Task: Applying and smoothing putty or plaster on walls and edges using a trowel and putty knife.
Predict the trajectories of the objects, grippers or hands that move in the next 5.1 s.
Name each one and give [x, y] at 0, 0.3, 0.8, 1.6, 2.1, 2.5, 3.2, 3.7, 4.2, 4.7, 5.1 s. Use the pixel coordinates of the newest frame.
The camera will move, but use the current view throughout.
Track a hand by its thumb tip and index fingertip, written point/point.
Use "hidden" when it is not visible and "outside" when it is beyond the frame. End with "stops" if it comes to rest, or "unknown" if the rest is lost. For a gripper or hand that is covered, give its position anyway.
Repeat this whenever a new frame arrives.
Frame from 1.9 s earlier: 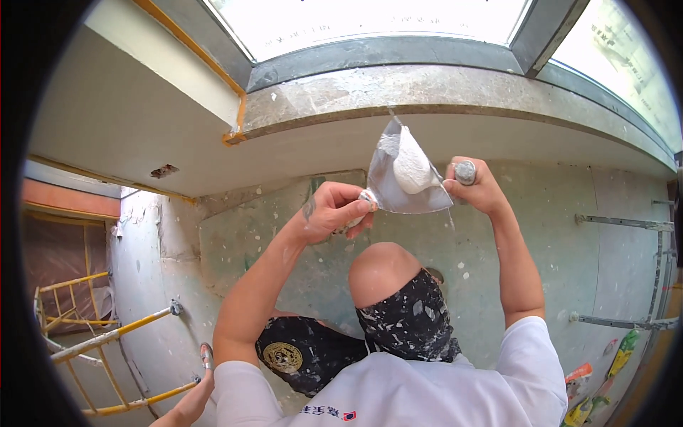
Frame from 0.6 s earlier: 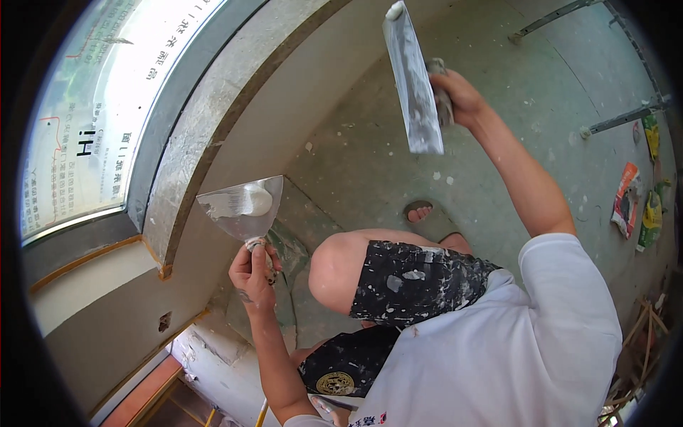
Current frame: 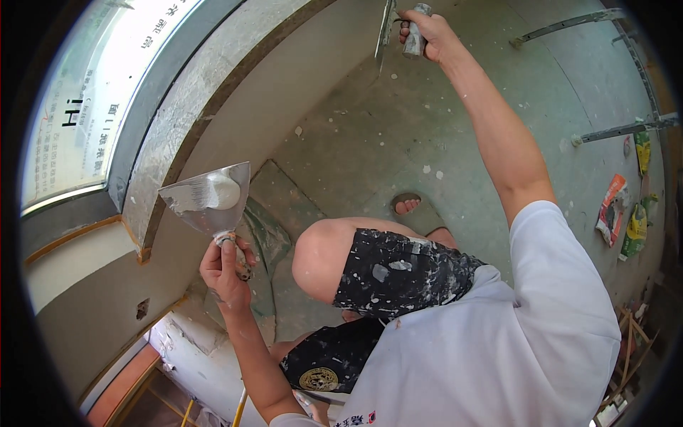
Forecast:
triangular steel putty knife: [216, 209] [206, 219] [200, 228] [192, 226] [239, 223] [229, 218] [242, 223] [251, 219] [276, 220] [296, 216] [209, 206]
rectangular steel plastering trowel: [388, 29] [334, 51] [316, 119] [316, 64] [344, 131] [318, 165] [321, 183] [304, 139] [312, 153] [260, 87] [371, 144]
left hand: [226, 242]/[234, 237] [219, 254]/[228, 246] [214, 262]/[221, 242] [207, 262]/[220, 240] [241, 261]/[260, 248] [243, 261]/[257, 253] [229, 255]/[222, 260] [251, 258]/[255, 256] [270, 257]/[290, 258] [281, 257]/[295, 258] [227, 244]/[236, 235]
right hand: [399, 14]/[401, 19] [345, 42]/[348, 51] [326, 104]/[334, 107] [327, 59]/[332, 64] [347, 128]/[352, 126] [310, 145]/[327, 149] [291, 180]/[292, 200] [292, 141]/[300, 154] [284, 175]/[306, 151] [249, 124]/[276, 115] [356, 134]/[340, 133]

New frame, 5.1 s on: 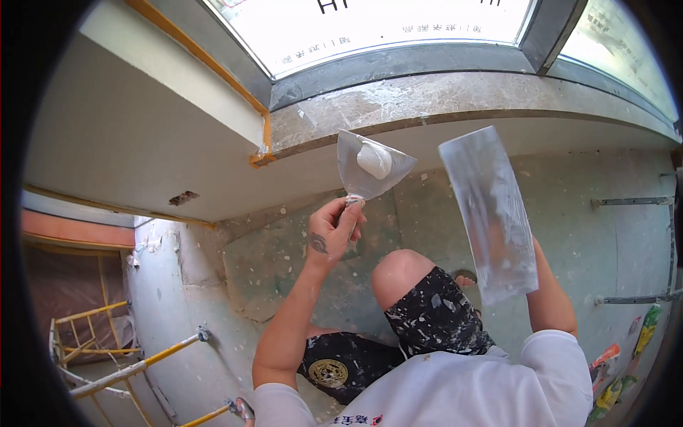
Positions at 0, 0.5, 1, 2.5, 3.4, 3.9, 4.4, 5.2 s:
triangular steel putty knife: [366, 175] [369, 187] [349, 175] [256, 202] [249, 222] [232, 229] [291, 231] [456, 221]
rectangular steel plastering trowel: [489, 213] [435, 245] [479, 216] [332, 188] [342, 185] [379, 155] [529, 130] [550, 192]
left hand: [359, 208]/[364, 208] [367, 218]/[359, 204] [341, 206]/[345, 203] [256, 238]/[275, 228] [248, 252]/[273, 237] [243, 259]/[263, 245] [292, 261]/[314, 250] [443, 236]/[444, 244]
right hand: [486, 202]/[473, 196] [442, 245]/[422, 238] [483, 213]/[473, 208] [340, 188]/[350, 188] [338, 205]/[347, 214] [367, 179]/[366, 162] [520, 151]/[515, 130] [557, 201]/[560, 199]

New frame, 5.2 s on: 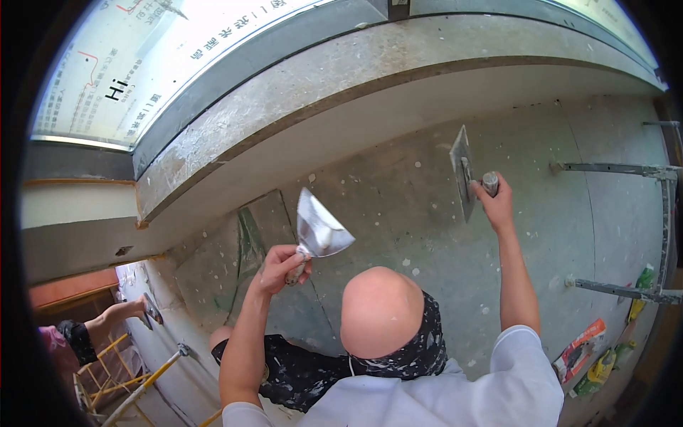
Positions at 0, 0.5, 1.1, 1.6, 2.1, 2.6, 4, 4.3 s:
triangular steel putty knife: [318, 233] [365, 213] [365, 200] [279, 228] [266, 249] [267, 244] [265, 267] [213, 286]
rectangular steel plastering trowel: [464, 173] [422, 216] [396, 213] [442, 146] [442, 128] [437, 142] [375, 131] [340, 195]
left hand: [299, 252]/[309, 257] [348, 235]/[357, 242] [351, 217]/[353, 204] [266, 244]/[265, 235] [252, 266]/[250, 257] [253, 266]/[250, 258] [249, 290]/[266, 288] [213, 315]/[229, 322]
right hand: [477, 181]/[482, 178] [431, 211]/[436, 216] [394, 243]/[393, 224] [434, 163]/[434, 149] [445, 150]/[442, 134] [433, 159]/[433, 142] [342, 184]/[342, 176] [368, 211]/[376, 202]

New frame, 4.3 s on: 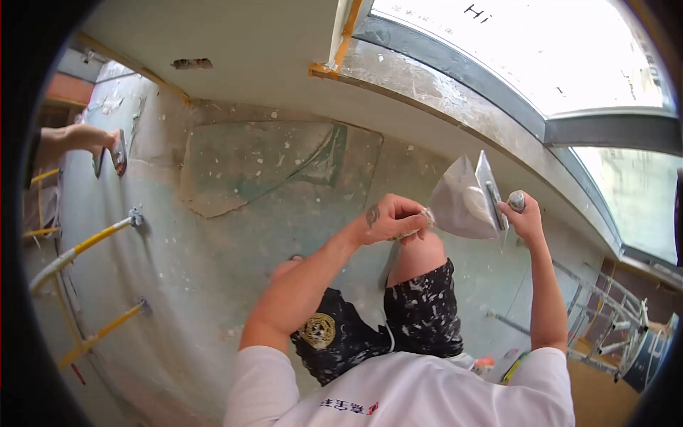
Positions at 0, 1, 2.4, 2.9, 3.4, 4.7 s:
triangular steel putty knife: [456, 206] [591, 392] hidden hidden [663, 317] hidden
rectangular steel plastering trowel: [492, 194] [469, 409] [498, 401] [536, 385] [528, 383] [552, 378]
left hand: [426, 222]/[427, 231] [571, 413]/[558, 421] unknown
right hand: [505, 212]/[510, 211] [463, 415]/[467, 409] [490, 414]/[488, 415] [537, 387]/[534, 387] [529, 386]/[522, 389] [552, 379]/[546, 385]

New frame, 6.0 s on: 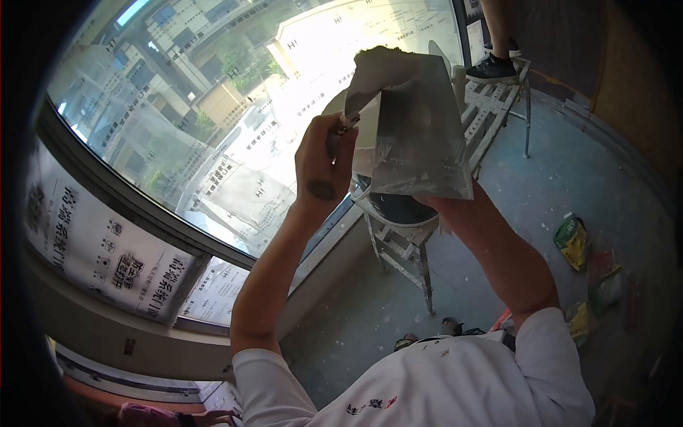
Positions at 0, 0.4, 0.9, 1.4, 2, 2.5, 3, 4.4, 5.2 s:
triangular steel putty knife: [366, 85] [339, 132] [299, 342] outside outside outside [264, 403] [273, 414] [262, 382]
rectangular steel plastering trowel: [420, 128] [391, 132] [328, 339] [298, 381] [250, 361] [292, 339] [311, 314] [253, 358] [255, 377]
left hand: [351, 133]/[349, 123] [295, 165]/[288, 154] [299, 364]/[312, 363] outside outside outside [281, 402]/[280, 405] [279, 414]/[281, 416] [266, 389]/[269, 389]
right hand: [420, 110]/[392, 106] [373, 131]/[344, 147] [321, 336]/[320, 347] [298, 383]/[296, 389] [249, 363]/[250, 369] [291, 343]/[287, 343] [312, 318]/[311, 312] [255, 362]/[257, 360] [256, 378]/[255, 376]

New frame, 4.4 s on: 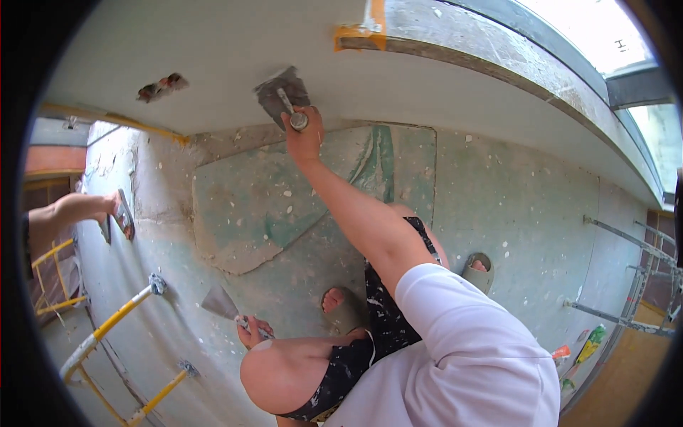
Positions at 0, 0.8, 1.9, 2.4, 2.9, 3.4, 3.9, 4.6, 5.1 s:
triangular steel putty knife: [224, 306] [276, 219] [285, 162] [242, 202] [224, 231] [228, 231] [233, 234] [232, 233] [234, 228]
rectangular steel plastering trowel: [284, 98] [274, 196] [388, 173] [497, 172] [491, 150] [512, 137] [473, 141] [452, 139] [480, 121]
left hand: [246, 316]/[248, 322] [269, 252]/[281, 253] [271, 186]/[267, 176] [252, 225]/[252, 225] [235, 249]/[235, 252] [239, 250]/[240, 252] [244, 253]/[245, 255] [244, 252]/[245, 252] [247, 248]/[248, 245]
right hand: [280, 118]/[293, 115] [279, 203]/[280, 189] [383, 195]/[371, 182] [484, 185]/[489, 172] [481, 159]/[485, 148] [502, 157]/[504, 145] [468, 156]/[470, 142] [443, 156]/[447, 142] [468, 145]/[472, 132]

